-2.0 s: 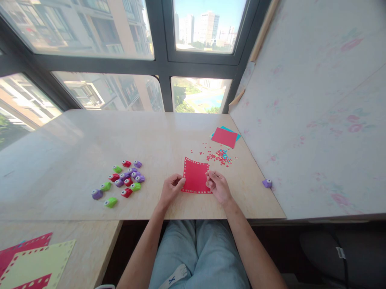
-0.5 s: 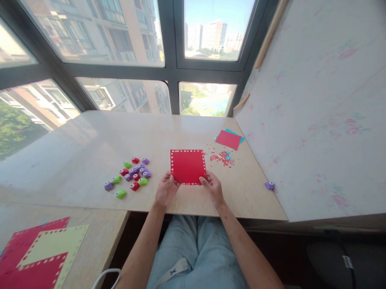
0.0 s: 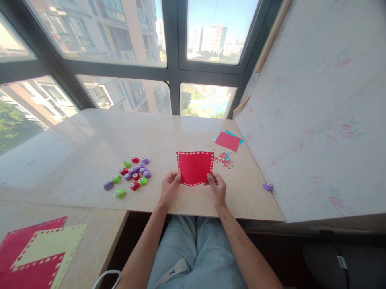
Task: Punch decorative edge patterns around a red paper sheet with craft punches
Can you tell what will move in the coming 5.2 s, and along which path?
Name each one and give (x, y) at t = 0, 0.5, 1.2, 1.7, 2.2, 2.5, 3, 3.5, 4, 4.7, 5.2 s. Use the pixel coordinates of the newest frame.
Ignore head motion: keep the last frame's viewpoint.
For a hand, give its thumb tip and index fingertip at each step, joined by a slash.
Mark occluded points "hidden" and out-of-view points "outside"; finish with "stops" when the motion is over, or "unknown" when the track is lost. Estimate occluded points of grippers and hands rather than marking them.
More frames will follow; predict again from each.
red paper sheet with punched border: (195, 168) (194, 167) (130, 177) (46, 247) (76, 232) stops
left hand: (180, 175)/(181, 175) (180, 175)/(181, 176) (134, 197)/(131, 200) (84, 232)/(76, 238) (113, 220)/(106, 222) (144, 195)/(139, 197) (214, 160)/(212, 160) (234, 150)/(236, 148) (236, 149)/(234, 149) (233, 142)/(230, 144) (226, 140)/(222, 143)
right hand: (209, 174)/(207, 176) (209, 174)/(208, 177) (209, 175)/(205, 179) (206, 178)/(204, 181) (205, 178)/(203, 182) (202, 179)/(200, 181) (212, 170)/(208, 173) (211, 168)/(210, 172) (210, 166)/(208, 171) (221, 160)/(217, 161) (227, 159)/(225, 158)

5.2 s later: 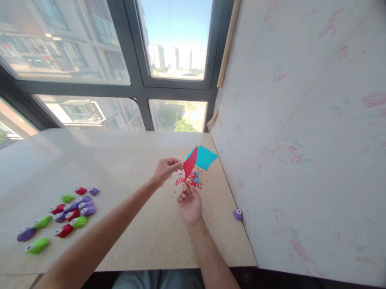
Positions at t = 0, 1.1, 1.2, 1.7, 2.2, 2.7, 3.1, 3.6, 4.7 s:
plain red paper sheet: (190, 164) (138, 217) (138, 218) (140, 217) (155, 205) (152, 208) (150, 214) (143, 217) (142, 219)
left hand: (184, 164)/(182, 166) (152, 218)/(154, 223) (151, 217)/(154, 222) (151, 216)/(156, 219) (129, 208)/(134, 207) (129, 205)/(134, 198) (140, 222)/(148, 197) (140, 218)/(147, 203) (143, 220)/(150, 210)
right hand: (189, 185)/(188, 183) (168, 200)/(167, 193) (166, 201)/(167, 194) (156, 210)/(158, 207) (170, 204)/(172, 213) (162, 210)/(163, 219) (153, 214)/(155, 222) (151, 221)/(151, 216) (149, 222)/(150, 220)

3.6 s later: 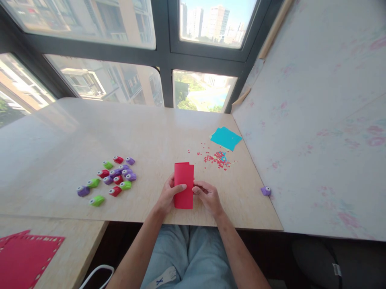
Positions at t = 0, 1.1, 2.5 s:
plain red paper sheet: (184, 185) (183, 187) (195, 176)
right hand: (194, 188)/(191, 185) (191, 189)/(189, 188) (202, 181)/(200, 184)

